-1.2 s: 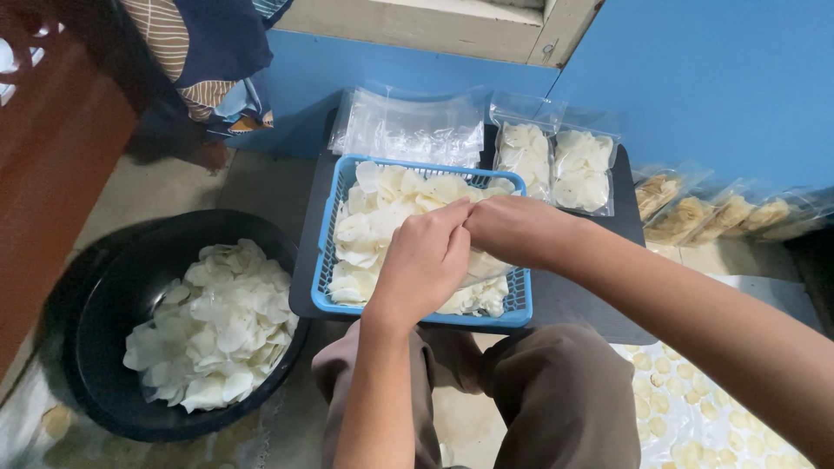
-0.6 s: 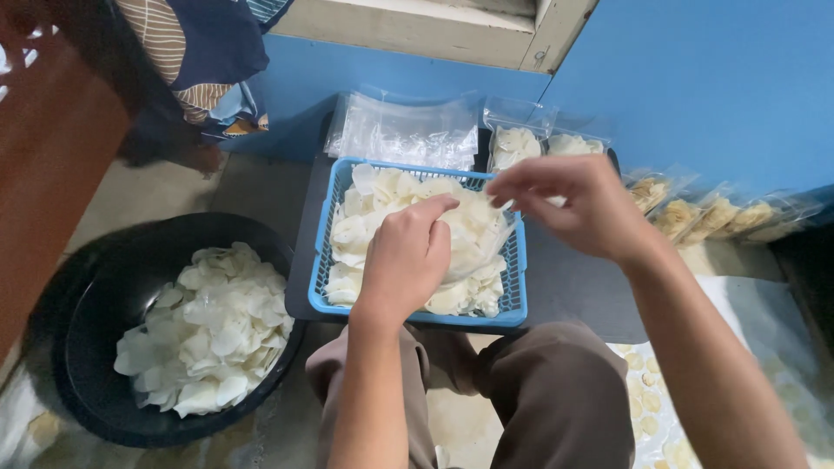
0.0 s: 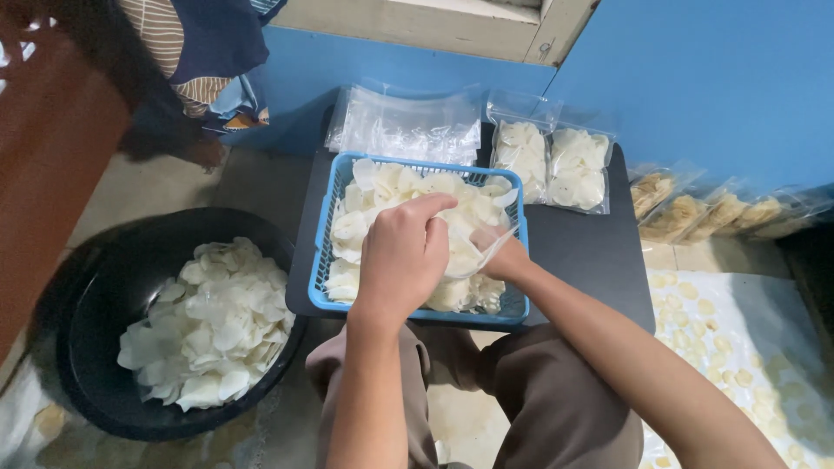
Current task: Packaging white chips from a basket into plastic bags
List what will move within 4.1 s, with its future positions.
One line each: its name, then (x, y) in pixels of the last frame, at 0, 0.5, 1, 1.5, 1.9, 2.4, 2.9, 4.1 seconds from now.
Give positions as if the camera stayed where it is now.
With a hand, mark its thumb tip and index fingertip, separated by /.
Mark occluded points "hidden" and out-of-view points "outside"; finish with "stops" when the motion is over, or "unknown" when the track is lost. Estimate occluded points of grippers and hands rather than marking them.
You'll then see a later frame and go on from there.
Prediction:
clear plastic bag partly filled with chips: (467, 248) (467, 249) (463, 274) (455, 274) (453, 282) (466, 251) (465, 248) (461, 273)
left hand: (426, 223)/(457, 205) (423, 227)/(456, 210) (433, 228)/(469, 216) (437, 229)/(466, 215) (436, 229)/(461, 214) (427, 225)/(457, 211) (426, 224)/(456, 208) (434, 228)/(467, 232)
right hand: (467, 248)/(472, 250) (499, 213)/(503, 195) (473, 255)/(452, 261) (462, 270)/(469, 257) (454, 259)/(450, 244) (492, 238)/(493, 235) (477, 254)/(484, 248) (461, 251)/(452, 263)

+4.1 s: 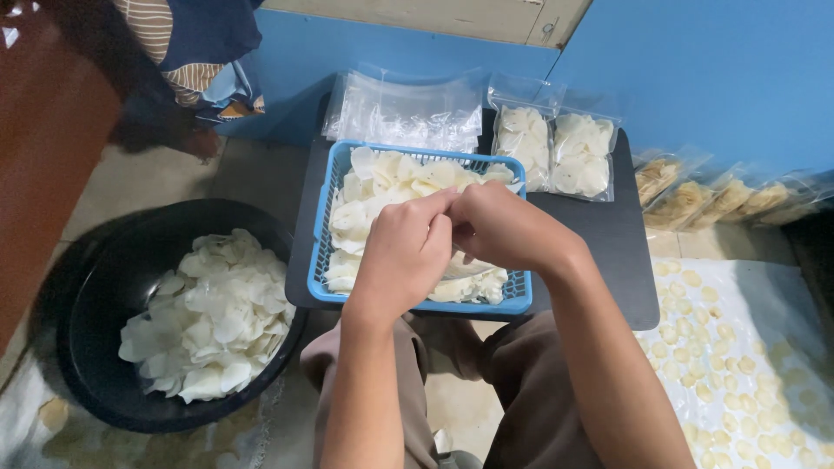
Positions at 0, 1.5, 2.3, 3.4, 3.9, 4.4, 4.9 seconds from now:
clear plastic bag partly filled with chips: (464, 262) (460, 238) (469, 243) (480, 258) (482, 257) (473, 237) (473, 247)
white chip: hidden hidden (514, 167) (481, 229) hidden hidden hidden
left hand: (436, 215)/(471, 219) (427, 211)/(444, 187) (433, 224)/(463, 200) (453, 227)/(486, 211) (449, 223)/(480, 203) (432, 210)/(456, 189) (435, 215)/(463, 197)
right hand: (464, 240)/(455, 252) (456, 232)/(465, 226) (536, 172)/(532, 168) (506, 240)/(486, 233) (486, 236)/(465, 232) (489, 267)/(493, 247) (523, 163)/(525, 163)

